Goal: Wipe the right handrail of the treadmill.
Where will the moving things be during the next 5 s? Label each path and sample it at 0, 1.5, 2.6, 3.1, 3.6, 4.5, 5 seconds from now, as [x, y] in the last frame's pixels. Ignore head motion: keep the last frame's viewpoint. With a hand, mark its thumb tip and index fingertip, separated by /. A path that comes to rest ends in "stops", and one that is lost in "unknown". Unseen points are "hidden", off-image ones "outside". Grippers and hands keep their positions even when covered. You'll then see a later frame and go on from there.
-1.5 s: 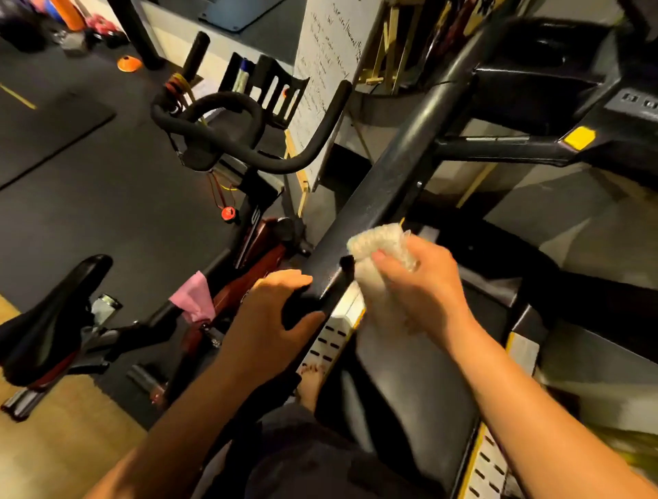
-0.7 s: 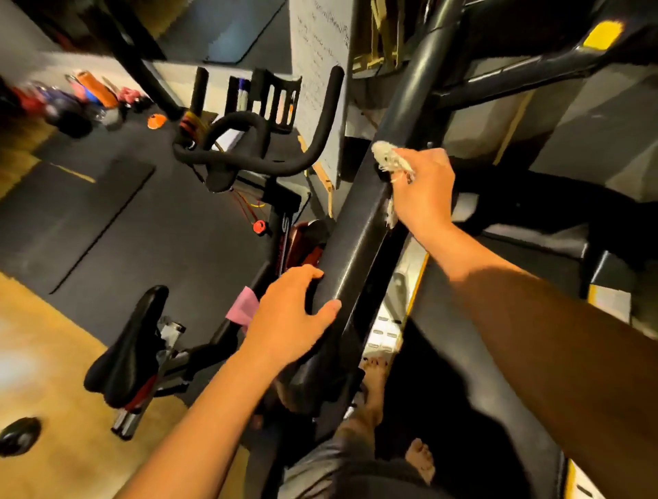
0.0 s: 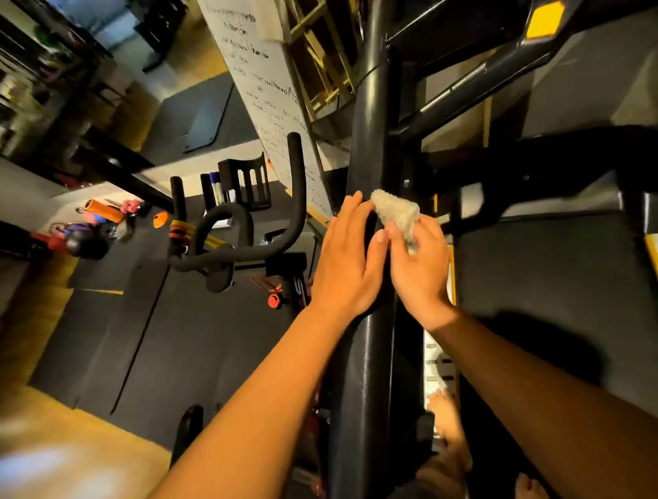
small off-white cleaning cloth: [397, 213] [397, 219] [419, 153] [416, 209] [425, 193] [379, 151] [343, 194]
left hand: [382, 232]/[373, 205] [382, 221]/[366, 185] [389, 220]/[374, 182] [388, 222]/[373, 184] [387, 222]/[373, 184] [366, 200]/[361, 198] [347, 212]/[354, 212]
right hand: [394, 232]/[393, 225] [395, 236]/[391, 217] [428, 165]/[410, 152] [415, 222]/[407, 208] [417, 212]/[408, 198] [383, 160]/[393, 168] [357, 197]/[358, 196]

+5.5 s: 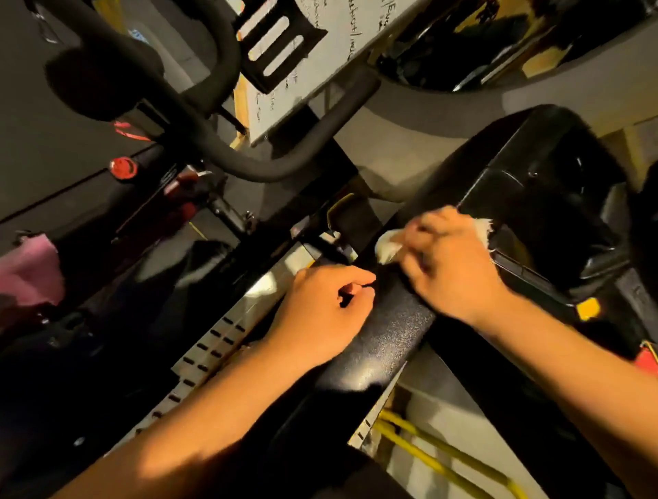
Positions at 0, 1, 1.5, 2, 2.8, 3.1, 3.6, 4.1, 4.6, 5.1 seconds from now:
small off-white cleaning cloth: [393, 245] [401, 194] [377, 224] [373, 264] [508, 229] [554, 239] [534, 275] [533, 270] [492, 246] [589, 253]
left hand: [369, 290]/[377, 282] [349, 308]/[353, 284] [339, 282]/[351, 275] [388, 329]/[384, 289] [485, 289]/[466, 249] [493, 257]/[483, 225] [479, 245]/[483, 213] [485, 245]/[488, 219] [479, 247]/[486, 215] [488, 248]/[485, 229]
right hand: [401, 249]/[395, 241] [410, 191]/[404, 197] [393, 210]/[386, 213] [394, 269]/[381, 265] [518, 228]/[510, 222] [560, 243]/[549, 236] [544, 286]/[546, 278] [539, 300]/[541, 295] [502, 267]/[490, 248] [608, 256]/[602, 252]

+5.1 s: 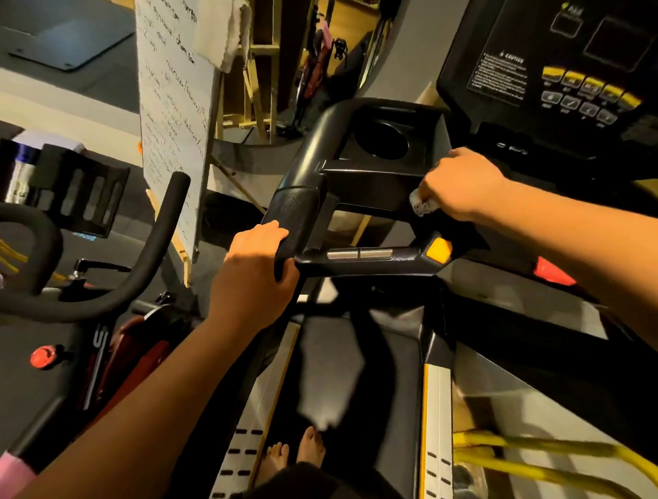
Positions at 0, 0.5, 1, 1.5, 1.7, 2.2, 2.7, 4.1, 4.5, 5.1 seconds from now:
small off-white cleaning cloth: [422, 202] [407, 236] [412, 209] [408, 214] [442, 175] [357, 207] [333, 204] [329, 206] [334, 209] [342, 214]
right hand: [432, 195]/[433, 193] [420, 232]/[414, 236] [426, 209]/[415, 205] [416, 217]/[408, 215] [406, 222]/[403, 222] [367, 205]/[353, 199] [338, 190]/[342, 176] [336, 198]/[336, 206] unknown

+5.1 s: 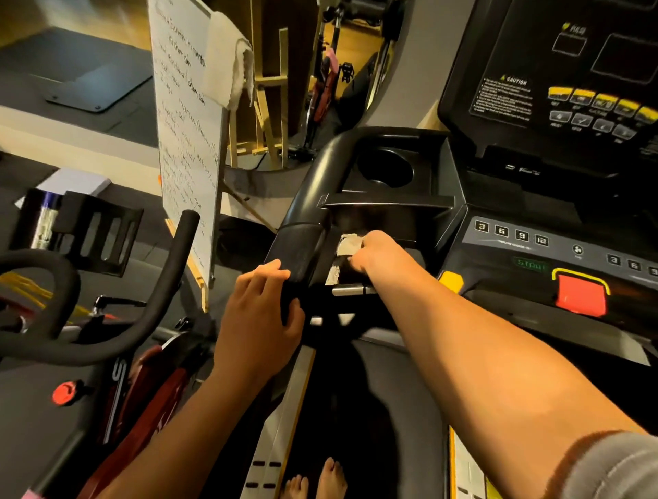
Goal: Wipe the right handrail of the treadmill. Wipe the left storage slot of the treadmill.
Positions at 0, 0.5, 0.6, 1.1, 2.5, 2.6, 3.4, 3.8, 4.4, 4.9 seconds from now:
small off-white cleaning cloth: [347, 248] [346, 225] [332, 207] [392, 209] [437, 230] [408, 269] [360, 239] [342, 271] [337, 250] [286, 255]
left hand: [297, 305]/[287, 277] [297, 303]/[288, 275] [297, 304]/[289, 275] [297, 306]/[287, 277] [295, 299]/[286, 280] [292, 301]/[281, 277] [361, 207]/[372, 212] [333, 255]/[344, 230] [331, 254]/[334, 224] [277, 218]/[278, 226]
right hand: [350, 262]/[348, 259] [344, 220]/[344, 215] [339, 198]/[342, 202] [379, 223]/[381, 222] [402, 245]/[397, 245] [400, 241]/[394, 240] [422, 170]/[409, 155] [364, 216]/[336, 236] [341, 264]/[340, 216] [288, 280]/[291, 241]

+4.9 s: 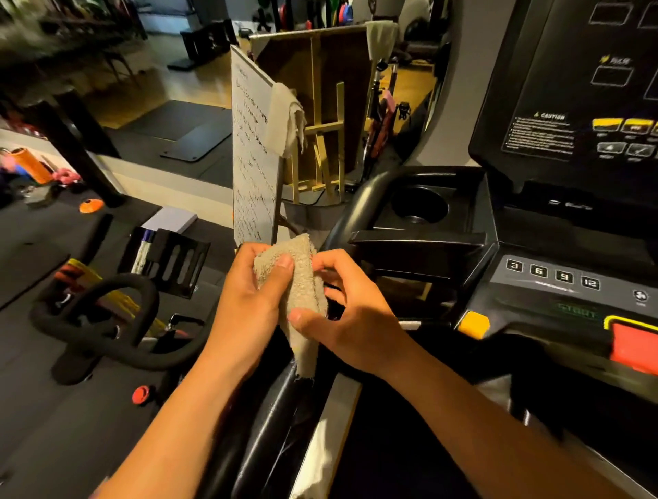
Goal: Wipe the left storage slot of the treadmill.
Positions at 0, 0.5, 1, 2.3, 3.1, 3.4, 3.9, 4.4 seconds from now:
small off-white cleaning cloth: [296, 288] [299, 248] [316, 265] [315, 228] [334, 244] [298, 301] [339, 189] [343, 195]
left hand: [289, 256]/[290, 263] [301, 225]/[293, 230] [310, 286]/[304, 260] [303, 290]/[297, 276] [300, 286]/[298, 272] [306, 289]/[302, 275] [306, 282]/[299, 265] [314, 288]/[308, 278]
right hand: [295, 310]/[303, 276] [312, 249]/[311, 246] [321, 292]/[319, 269] [317, 224]/[321, 233] [328, 245]/[341, 249] [298, 291]/[307, 303] [336, 200]/[340, 199] [343, 199]/[339, 194]

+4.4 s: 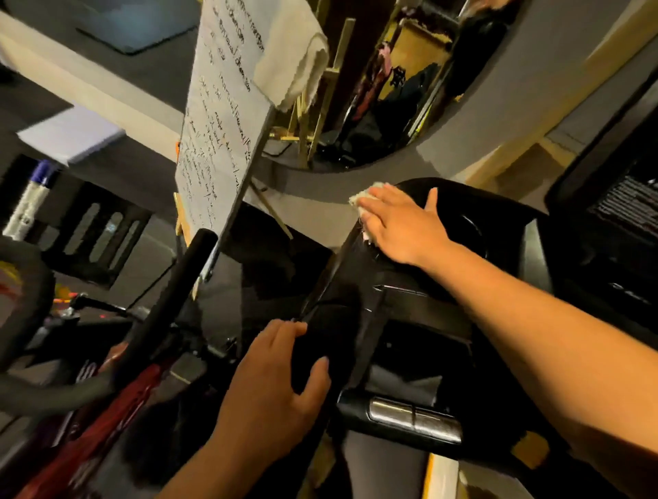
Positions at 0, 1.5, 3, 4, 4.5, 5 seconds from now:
small off-white cleaning cloth: [366, 201] [424, 241] [456, 276] [438, 277] [427, 274] [523, 219]
left hand: [331, 363]/[315, 331] [427, 296]/[400, 243] stops
right hand: [368, 209]/[359, 195] [422, 241]/[418, 252] [468, 291]/[453, 282] [463, 278]/[463, 284] [439, 272]/[430, 282] [527, 188]/[528, 190]

